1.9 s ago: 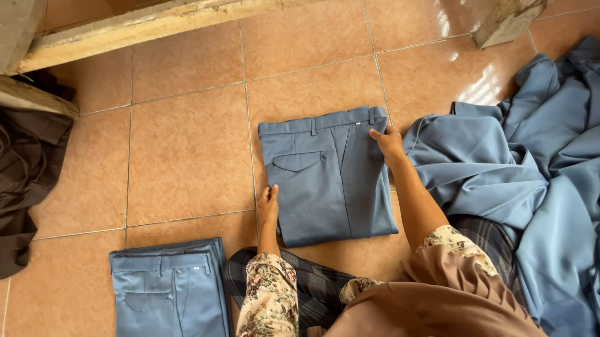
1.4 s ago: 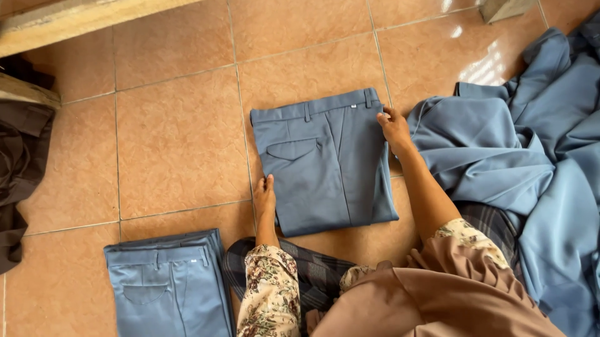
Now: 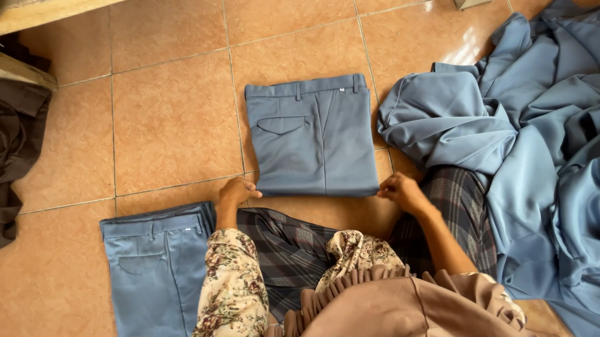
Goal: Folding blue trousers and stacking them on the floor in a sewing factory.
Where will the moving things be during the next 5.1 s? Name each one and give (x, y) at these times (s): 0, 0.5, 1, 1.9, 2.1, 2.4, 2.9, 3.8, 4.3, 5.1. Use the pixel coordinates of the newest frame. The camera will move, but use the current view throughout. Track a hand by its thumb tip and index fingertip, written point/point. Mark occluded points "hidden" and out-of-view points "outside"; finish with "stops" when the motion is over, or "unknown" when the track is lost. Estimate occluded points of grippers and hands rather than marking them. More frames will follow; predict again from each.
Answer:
blue trousers: (311, 140) (310, 145) (314, 148) (305, 156) (304, 158) (303, 162) (303, 163) (131, 315) (145, 321) (151, 315)
left hand: (260, 198)/(255, 193) (267, 178)/(256, 183) (264, 174)/(255, 176) (315, 197)/(331, 203) (313, 199)/(310, 203) (313, 200)/(309, 204) (311, 192)/(299, 194) outside outside outside
right hand: (382, 195)/(382, 190) (359, 164)/(366, 158) (361, 175)/(367, 171) (349, 195)/(350, 196) (345, 186)/(352, 189) (355, 129)/(362, 132) (356, 142)/(369, 146) (187, 231)/(201, 207) (203, 249)/(197, 223) (208, 227)/(209, 222)

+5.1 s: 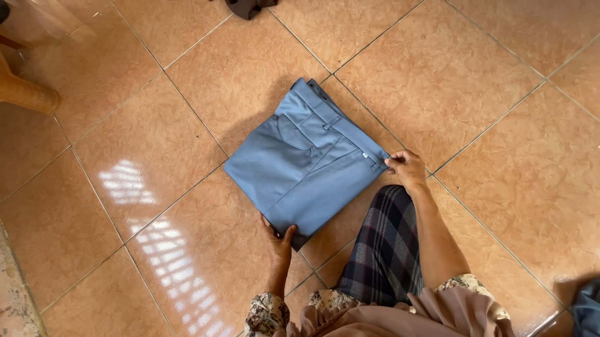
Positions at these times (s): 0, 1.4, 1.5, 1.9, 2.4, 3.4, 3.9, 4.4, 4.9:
blue trousers: (304, 164) (331, 153) stops
left hand: (296, 225)/(258, 215) (392, 169)/(382, 144) (413, 166)/(407, 140) (525, 191)/(524, 161) outside outside outside outside outside
right hand: (386, 160)/(390, 158) (409, 166)/(422, 145) (432, 170)/(449, 150) (552, 212)/(585, 202) outside outside outside outside outside

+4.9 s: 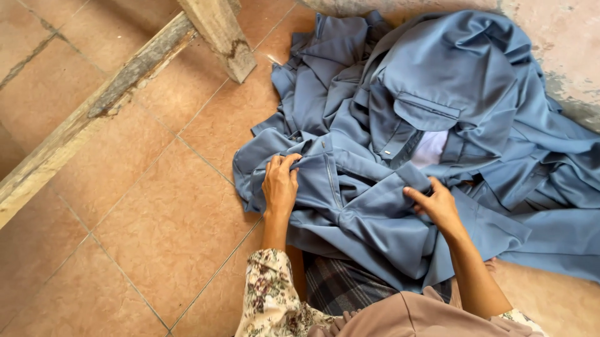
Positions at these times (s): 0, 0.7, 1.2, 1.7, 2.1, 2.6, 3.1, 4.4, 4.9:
blue trousers: (380, 220) (369, 221) (371, 217) (354, 214) (345, 214) (307, 215) (254, 249) (172, 307) outside
left hand: (296, 172)/(300, 159) (258, 218)/(246, 203) (290, 178)/(276, 180) (238, 145)/(240, 151) (233, 150)/(221, 153) (163, 172)/(150, 178) (84, 269)/(74, 283) (176, 312)/(213, 297) outside
right hand: (404, 190)/(415, 185) (305, 195)/(294, 167) (318, 174)/(314, 164) (259, 159)/(260, 152) (281, 191)/(266, 185) (327, 224)/(325, 226) (296, 239)/(304, 234) (210, 300)/(206, 301) (245, 315)/(229, 305)

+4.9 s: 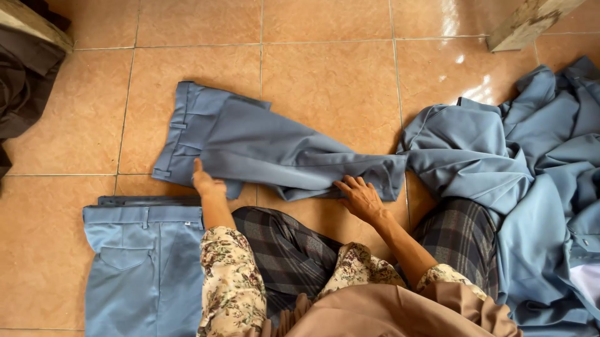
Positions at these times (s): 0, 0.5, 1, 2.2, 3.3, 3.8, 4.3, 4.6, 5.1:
blue trousers: (272, 150) (264, 153) (269, 153) (268, 155) (284, 155) (318, 169) (303, 160) (292, 162) (291, 163)
left hand: (194, 153)/(200, 169) (227, 172)/(224, 184) (221, 171)/(232, 170) (216, 170)/(230, 179) (248, 178)/(224, 180) (365, 228)/(379, 201) (389, 250)/(383, 232) (334, 209)/(335, 204) (305, 199)/(301, 182)
right hand: (341, 200)/(338, 183) (371, 177)/(376, 155) (386, 224)/(382, 212) (365, 232)/(365, 225) (411, 176)/(418, 162) (488, 169)/(534, 129) (354, 153)/(378, 113) (396, 178)/(404, 161) (397, 187)/(401, 171)

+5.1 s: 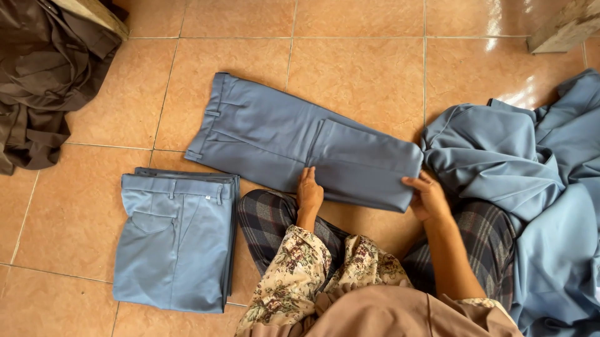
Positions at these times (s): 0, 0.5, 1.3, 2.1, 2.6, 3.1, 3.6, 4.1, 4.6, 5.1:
blue trousers: (305, 150) (362, 155) (351, 155) (343, 152) (331, 155) (320, 138) (337, 146) (356, 178) (305, 156) (189, 246)
left hand: (316, 186)/(314, 169) (404, 228)/(401, 202) (307, 162)/(304, 158) (299, 169)/(279, 163) (298, 168)/(297, 168) (358, 136)/(348, 120) (340, 181)/(337, 184) (349, 198)/(333, 190) (254, 199)/(251, 193) (179, 307)/(169, 307)
right hand: (404, 179)/(412, 163) (406, 137)/(424, 109) (370, 189)/(376, 170) (350, 194)/(362, 168) (366, 203)/(357, 171) (357, 194)/(354, 181) (364, 194)/(362, 187) (403, 153)/(404, 156) (341, 105)/(341, 100) (221, 214)/(234, 196)

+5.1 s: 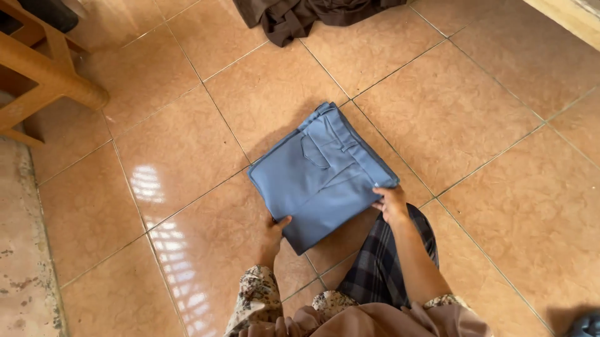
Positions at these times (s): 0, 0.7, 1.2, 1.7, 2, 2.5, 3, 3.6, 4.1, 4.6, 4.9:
blue trousers: (321, 178) (320, 179) (326, 164) (326, 164) (326, 164) hidden hidden hidden hidden hidden hidden
left hand: (294, 214)/(280, 205) (286, 216)/(259, 206) (337, 193)/(326, 175) (442, 192)/(437, 169) (526, 229)/(529, 205) outside outside outside outside outside outside
right hand: (372, 184)/(388, 179) (371, 188)/(389, 178) (368, 194)/(373, 173) (455, 202)/(476, 187) (540, 244)/(572, 238) outside outside outside outside outside outside

